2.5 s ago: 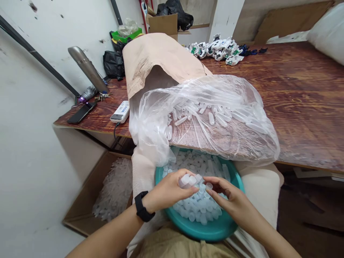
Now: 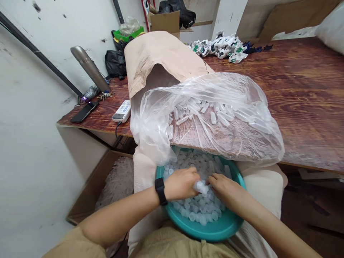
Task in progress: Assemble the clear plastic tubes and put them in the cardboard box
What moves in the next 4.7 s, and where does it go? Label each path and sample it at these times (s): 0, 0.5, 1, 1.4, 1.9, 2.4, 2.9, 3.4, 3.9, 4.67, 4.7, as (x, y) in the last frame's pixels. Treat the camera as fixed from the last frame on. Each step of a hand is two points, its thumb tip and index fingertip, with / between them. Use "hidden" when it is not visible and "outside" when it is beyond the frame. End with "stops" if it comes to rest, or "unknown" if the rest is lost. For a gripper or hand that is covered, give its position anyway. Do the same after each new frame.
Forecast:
bunch of clear plastic tubes: (201, 187) (191, 180) (197, 188) (196, 190) (199, 208) (207, 222) (208, 224) (211, 208) (213, 196) (191, 181) (189, 179)
small clear plastic cap: hidden (212, 181) (215, 185) (214, 189) (222, 204) (218, 209) hidden hidden hidden hidden hidden
left hand: (201, 191)/(197, 186) (206, 184)/(206, 179) (212, 201)/(199, 188) (209, 203)/(199, 190) (204, 205)/(203, 197) (204, 208)/(210, 208) (202, 211)/(210, 212) (206, 205)/(215, 197) (206, 192)/(207, 189) (206, 184)/(207, 180) (204, 181)/(205, 180)
right hand: (217, 185)/(211, 190) (216, 178)/(212, 176) (222, 183)/(219, 177) (217, 195)/(208, 181) (226, 208)/(223, 206) (220, 209)/(214, 200) (218, 219)/(217, 215) (223, 200)/(221, 205) (222, 184)/(213, 186) (218, 193)/(211, 182) (217, 193)/(211, 182)

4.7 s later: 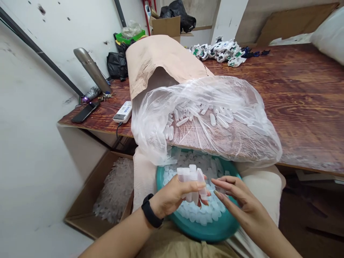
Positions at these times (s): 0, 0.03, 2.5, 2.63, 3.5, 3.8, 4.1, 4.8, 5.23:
bunch of clear plastic tubes: (191, 181) (190, 179) hidden hidden (177, 175) (176, 174) (176, 173) (181, 181) (182, 187)
small clear plastic cap: hidden hidden hidden hidden (209, 182) (208, 179) (202, 180) (202, 187) (209, 197)

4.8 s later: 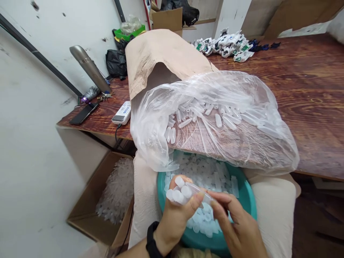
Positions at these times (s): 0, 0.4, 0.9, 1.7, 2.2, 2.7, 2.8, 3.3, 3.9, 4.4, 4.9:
bunch of clear plastic tubes: (184, 192) (185, 201) (184, 200) hidden hidden hidden hidden hidden hidden hidden hidden
bunch of clear plastic tubes: hidden hidden hidden hidden hidden (206, 182) (206, 193) (207, 207) (209, 216) (211, 224) (207, 213)
small clear plastic cap: (209, 199) (217, 213) (216, 215) hidden hidden hidden hidden hidden hidden hidden hidden
left hand: (201, 194)/(191, 187) (205, 204)/(193, 194) (202, 203)/(192, 194) unknown
right hand: (215, 201)/(208, 196) (216, 217)/(213, 212) (212, 221)/(208, 214) (200, 214)/(191, 208) (202, 217)/(190, 212) (221, 198)/(214, 194) (225, 200)/(217, 191) (216, 212)/(205, 196) (222, 224)/(216, 215) (222, 229)/(223, 231) (207, 217)/(217, 232)

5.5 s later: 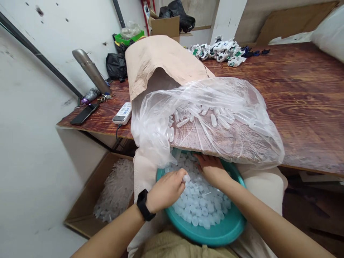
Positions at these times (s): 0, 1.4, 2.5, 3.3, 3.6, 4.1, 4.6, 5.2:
bunch of clear plastic tubes: (186, 178) (190, 168) (190, 184) (191, 188) (193, 190) (195, 188) (196, 197) (198, 197)
left hand: (181, 182)/(187, 180) (196, 172)/(195, 169) (195, 183)/(192, 178) (196, 185)/(192, 182) (200, 188)/(195, 185) (201, 186)/(197, 182) (205, 203)/(205, 198) (205, 205)/(203, 197)
right hand: (196, 165)/(193, 157) (202, 187)/(196, 186) (202, 196)/(201, 176) (206, 195)/(208, 190) (210, 197)/(204, 202) (208, 198)/(203, 194) (210, 174)/(205, 171) (205, 176)/(202, 175)

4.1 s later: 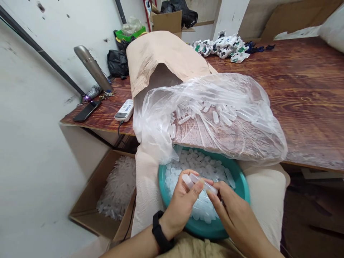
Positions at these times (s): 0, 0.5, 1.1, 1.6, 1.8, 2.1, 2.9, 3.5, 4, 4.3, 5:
bunch of clear plastic tubes: (197, 183) (197, 191) (199, 192) (192, 188) (192, 190) (192, 187) (193, 185) (194, 185) (203, 187) (210, 204) (198, 189)
small clear plastic cap: hidden hidden hidden (215, 184) (209, 188) (210, 188) (213, 192) hidden hidden hidden hidden
left hand: (202, 181)/(198, 177) (206, 197)/(206, 193) (206, 199)/(205, 192) (198, 175)/(197, 176) (199, 177)/(198, 180) (199, 178)/(196, 179) (202, 181)/(197, 179) (204, 183)/(199, 180) (210, 193)/(212, 190) (205, 201)/(207, 205) (215, 199)/(210, 192)
right hand: (209, 192)/(204, 189) (211, 170)/(206, 167) (206, 172)/(203, 171) (214, 186)/(205, 171) (210, 192)/(204, 179) (214, 193)/(211, 186) (214, 195)/(213, 187) (210, 192)/(210, 214) (206, 169)/(201, 165) (197, 167)/(197, 164) (219, 188)/(213, 178)

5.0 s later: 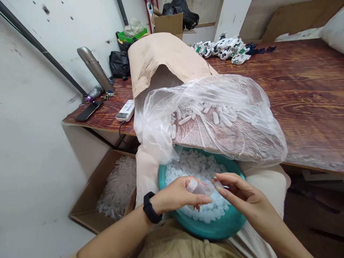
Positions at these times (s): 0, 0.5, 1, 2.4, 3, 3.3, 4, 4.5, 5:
bunch of clear plastic tubes: (198, 188) (204, 207) (204, 218) (210, 189) (191, 184) (187, 181) (186, 186) (189, 187) (191, 187)
small clear plastic cap: (218, 185) (218, 207) hidden hidden hidden hidden hidden hidden hidden
small clear plastic cap: hidden hidden hidden hidden (213, 185) (209, 188) (210, 190) (212, 193) (216, 198)
left hand: (214, 199)/(210, 192) (208, 213)/(211, 203) (212, 228)/(212, 217) (211, 197)/(207, 189) (204, 182)/(203, 183) (198, 177)/(191, 169) (199, 183)/(188, 176) (203, 186)/(191, 179) (205, 187)/(193, 179)
right hand: (218, 188)/(213, 179) (216, 211)/(211, 201) (219, 218)/(221, 225) (215, 180)/(209, 183) (218, 184)/(211, 176) (213, 192)/(209, 180) (211, 192)/(213, 189) (211, 196)/(208, 196) (211, 198)/(208, 207)

